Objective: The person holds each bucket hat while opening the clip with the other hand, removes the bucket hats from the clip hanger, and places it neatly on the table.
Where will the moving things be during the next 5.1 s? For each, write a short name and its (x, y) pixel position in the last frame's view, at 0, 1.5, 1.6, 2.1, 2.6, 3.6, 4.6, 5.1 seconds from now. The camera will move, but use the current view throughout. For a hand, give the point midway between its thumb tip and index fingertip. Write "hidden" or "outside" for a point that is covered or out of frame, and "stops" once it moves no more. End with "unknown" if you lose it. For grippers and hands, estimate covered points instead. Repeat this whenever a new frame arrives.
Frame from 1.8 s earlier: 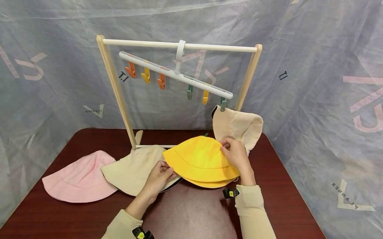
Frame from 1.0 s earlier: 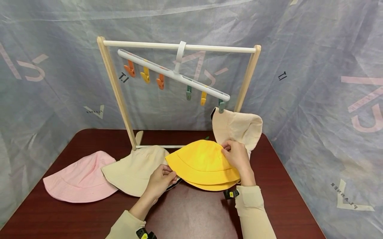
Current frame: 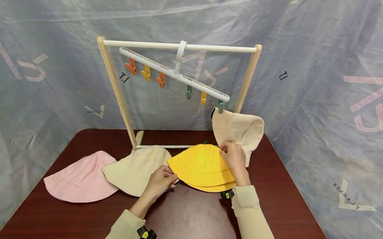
left hand: (175, 175) (175, 177) (175, 177) (173, 173) (171, 171) (167, 169) (173, 153) (183, 143)
right hand: (221, 150) (219, 152) (218, 152) (217, 153) (217, 152) (223, 139) (232, 131) (235, 124)

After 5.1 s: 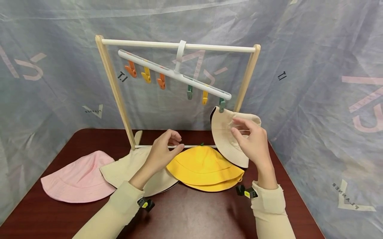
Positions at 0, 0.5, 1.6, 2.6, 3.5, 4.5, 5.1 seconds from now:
left hand: (182, 143) (191, 134) (204, 122) (210, 118) (214, 116) stops
right hand: (234, 124) (235, 117) (237, 107) (234, 102) (234, 101) (230, 101) (225, 103)

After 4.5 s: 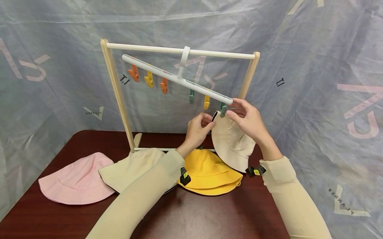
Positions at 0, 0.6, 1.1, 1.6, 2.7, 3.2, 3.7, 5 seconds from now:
left hand: (214, 121) (214, 122) (214, 122) (215, 122) (216, 123) (216, 124) (216, 124) (213, 129)

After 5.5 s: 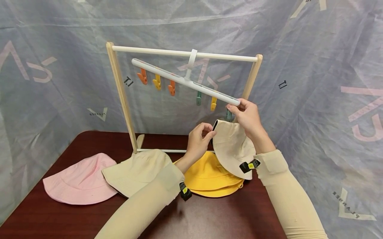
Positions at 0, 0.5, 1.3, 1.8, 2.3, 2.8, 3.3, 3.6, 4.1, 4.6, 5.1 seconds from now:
white clip hanger with colored pegs: (186, 82) (186, 82) (186, 82) (186, 82) (186, 82) (189, 83) (194, 84) stops
left hand: (215, 131) (214, 132) (211, 134) stops
right hand: (229, 105) (228, 105) (229, 105) (229, 106) (231, 106) (231, 105) (232, 106) (237, 109) (246, 114) (257, 122) (260, 132)

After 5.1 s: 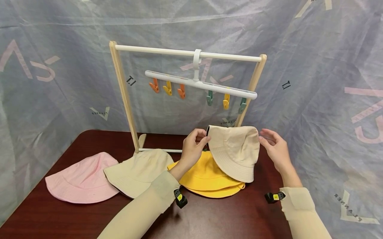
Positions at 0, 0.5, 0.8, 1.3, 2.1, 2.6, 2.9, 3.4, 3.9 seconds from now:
cream bucket hat with black lining: (234, 152) (234, 152) (234, 152) (234, 152) (235, 151) (240, 153) (244, 157) (250, 161) (253, 167)
left hand: (209, 137) (209, 137) (209, 137) (208, 137) (209, 138) (211, 146) (212, 152) (219, 163) (223, 171)
right hand: (262, 132) (261, 140) (259, 144) (258, 148) (260, 147) (265, 145) (266, 146) (268, 147) (266, 150)

